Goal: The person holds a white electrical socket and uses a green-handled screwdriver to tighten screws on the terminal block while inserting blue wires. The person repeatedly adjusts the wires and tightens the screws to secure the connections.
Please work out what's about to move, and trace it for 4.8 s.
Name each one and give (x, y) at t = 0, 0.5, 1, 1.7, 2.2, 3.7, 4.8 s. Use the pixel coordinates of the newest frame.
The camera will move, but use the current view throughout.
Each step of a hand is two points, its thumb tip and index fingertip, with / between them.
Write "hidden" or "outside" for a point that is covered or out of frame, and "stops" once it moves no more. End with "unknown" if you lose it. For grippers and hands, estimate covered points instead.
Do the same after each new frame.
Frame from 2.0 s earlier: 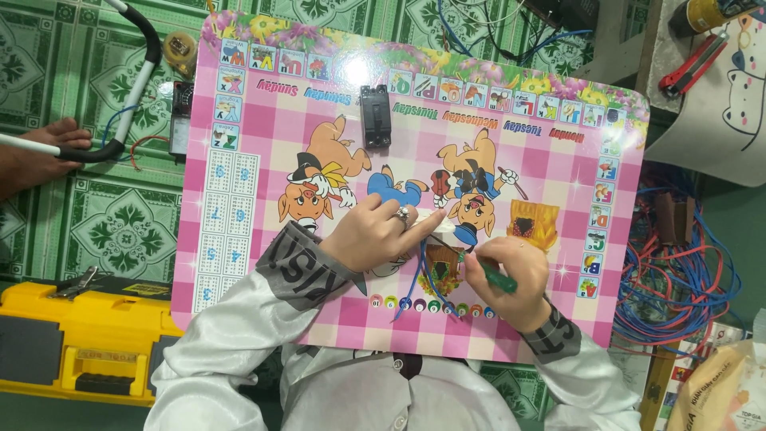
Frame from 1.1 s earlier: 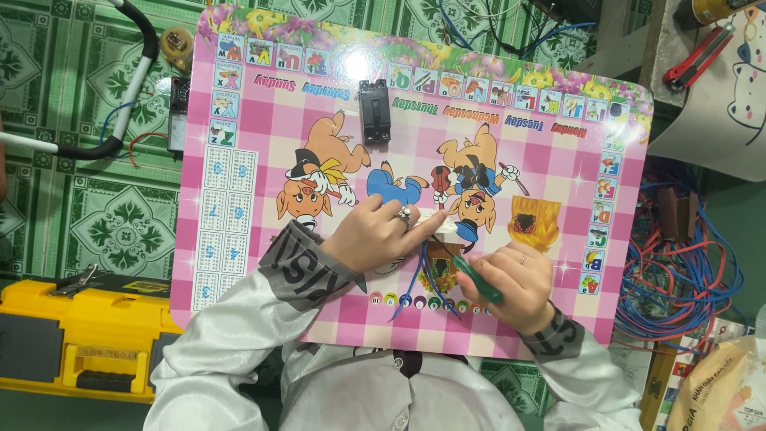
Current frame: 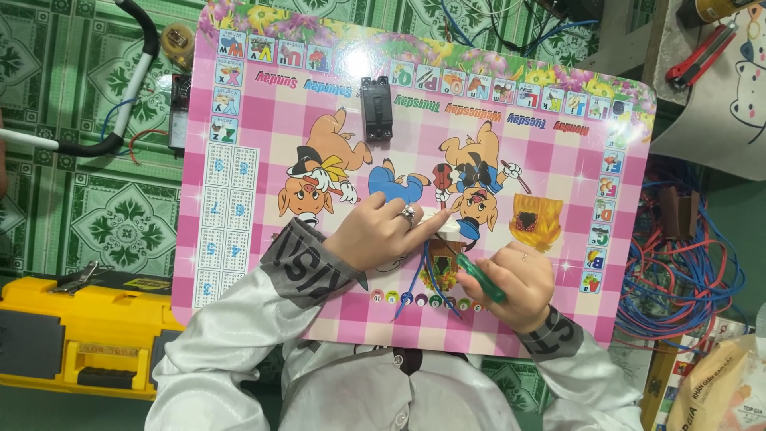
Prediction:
green-handled screwdriver: (473, 271) (503, 264) (492, 259) (492, 266) (483, 267) (483, 274) (475, 264)
right hand: (457, 273)/(475, 262) (514, 278)/(489, 263) (497, 265)/(487, 253) (496, 277)/(488, 262) (482, 274)/(476, 258) (482, 279)/(476, 268) (460, 262)/(479, 261)

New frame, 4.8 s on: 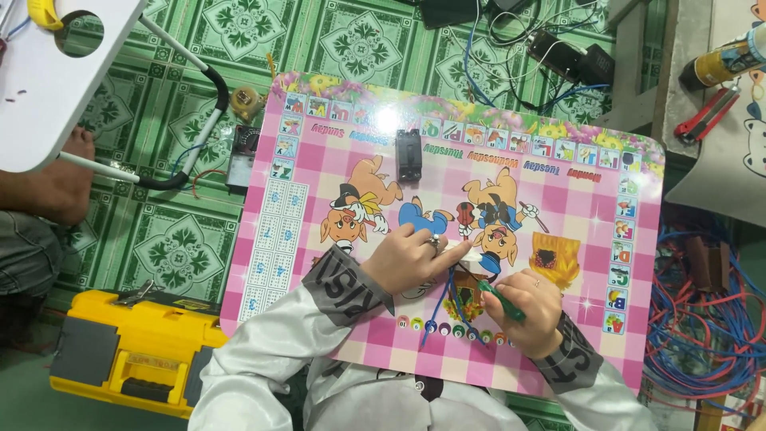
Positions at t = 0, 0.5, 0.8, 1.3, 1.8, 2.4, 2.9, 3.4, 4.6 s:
right hand: (481, 293)/(498, 292) (475, 298)/(502, 298) (475, 298)/(504, 304) (487, 308)/(484, 289) (476, 316)/(474, 291) (472, 309)/(484, 283) (485, 287)/(492, 276) (486, 299)/(496, 288) (478, 310)/(482, 284)

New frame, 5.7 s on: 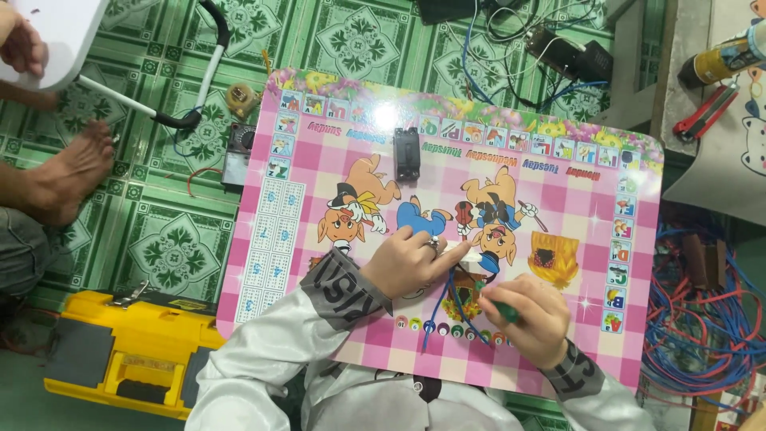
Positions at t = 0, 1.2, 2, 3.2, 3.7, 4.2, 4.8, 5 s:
green-handled screwdriver: (492, 298) (501, 287) (490, 298) (493, 298) (492, 302) (515, 306) (500, 298) (500, 297)
right hand: (478, 302)/(486, 292) (498, 320)/(484, 287) (492, 328)/(481, 300) (480, 315)/(496, 290) (478, 314)/(502, 303) (530, 326)/(520, 307) (504, 316)/(502, 301) (505, 316)/(504, 299)

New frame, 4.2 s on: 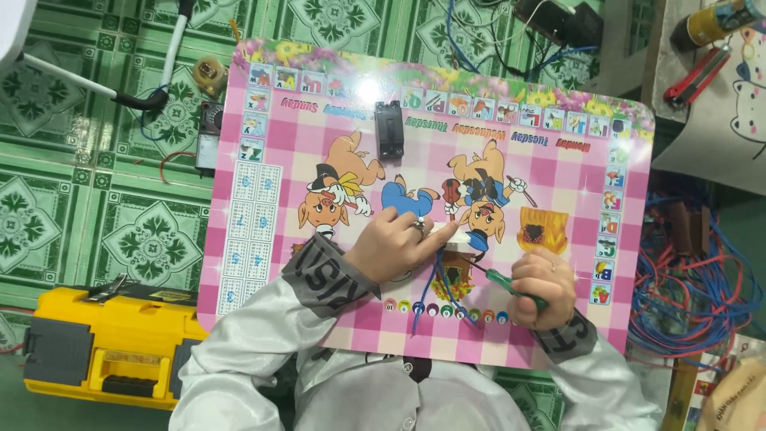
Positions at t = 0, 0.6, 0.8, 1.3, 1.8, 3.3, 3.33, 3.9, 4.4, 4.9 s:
green-handled screwdriver: (506, 284) (490, 277) (490, 276) (479, 279) (480, 267) (469, 260) (469, 259) (480, 246) (471, 269) (473, 263)
white electrical socket with blue wires: (452, 237) (453, 237) (453, 238) (448, 233) (449, 229) (442, 224) stops
left hand: (437, 232)/(455, 221) (438, 232)/(457, 221) (437, 232)/(456, 221) (434, 230)/(455, 218) (430, 227)/(454, 208) (427, 224)/(442, 207) (428, 224)/(443, 207) (428, 224)/(443, 207) (428, 227)/(444, 206) (427, 226)/(440, 200)
right hand: (521, 304)/(511, 284) (495, 295)/(493, 279) (496, 295)/(495, 278) (473, 289)/(479, 276) (476, 258)/(481, 261) (442, 267)/(476, 268) (439, 268)/(475, 270) (476, 220)/(496, 259) (459, 274)/(479, 270) (476, 279)/(483, 264)

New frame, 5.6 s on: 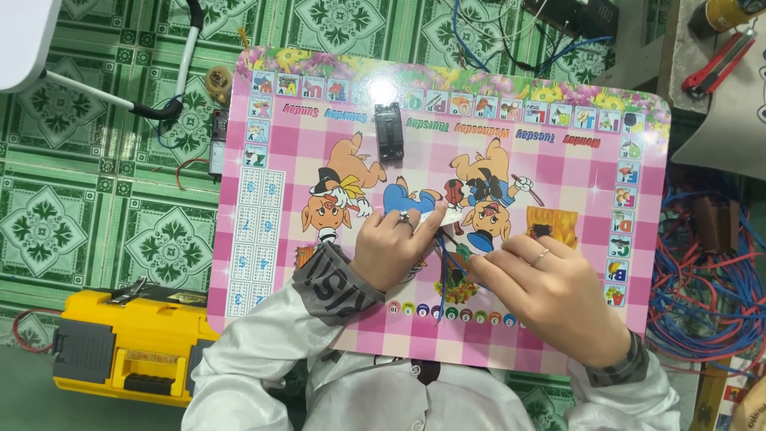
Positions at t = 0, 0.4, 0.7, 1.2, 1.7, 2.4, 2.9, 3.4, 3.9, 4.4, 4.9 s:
green-handled screwdriver: (472, 257) (471, 244) (467, 247) (505, 266) (488, 253) (476, 249) (475, 250) (463, 259) (457, 259) (459, 256) (469, 266)
left hand: (429, 220)/(441, 196) (432, 224)/(442, 196) (432, 222)/(441, 196) (429, 225)/(452, 214) stops
right hand: (487, 276)/(475, 255) (458, 242)/(480, 244) (455, 238)/(483, 253) (514, 287)/(514, 265) (510, 273)/(493, 249) (499, 269)/(483, 249) (497, 272)/(481, 252) (480, 276)/(466, 258) (449, 264)/(465, 255) (443, 259)/(460, 245) (468, 276)/(465, 261)

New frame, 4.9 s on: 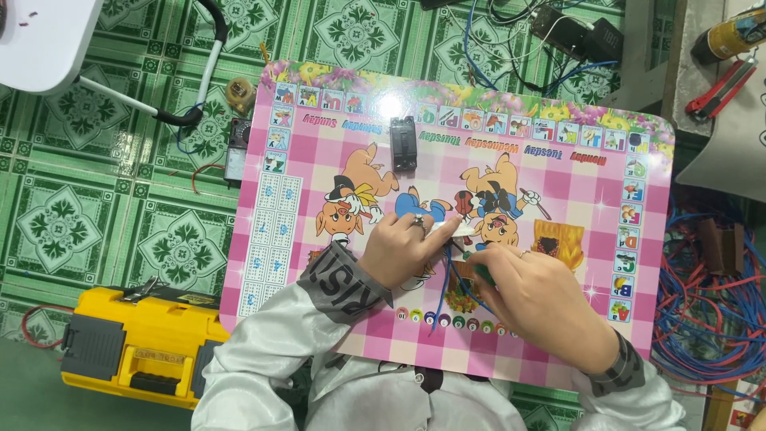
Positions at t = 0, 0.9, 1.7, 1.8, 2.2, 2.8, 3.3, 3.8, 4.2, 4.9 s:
green-handled screwdriver: (479, 268) (479, 258) (479, 259) (478, 258) (482, 254) (474, 277) (475, 278) (502, 268) (488, 262) (487, 256)
right hand: (477, 279)/(475, 264) (468, 261)/(489, 260) (469, 262)/(488, 258) (467, 259)/(490, 259) (465, 255)/(491, 252) (462, 286)/(470, 272) (467, 284)/(471, 272) (504, 277)/(509, 261) (495, 267)/(497, 257) (494, 262)/(498, 254)

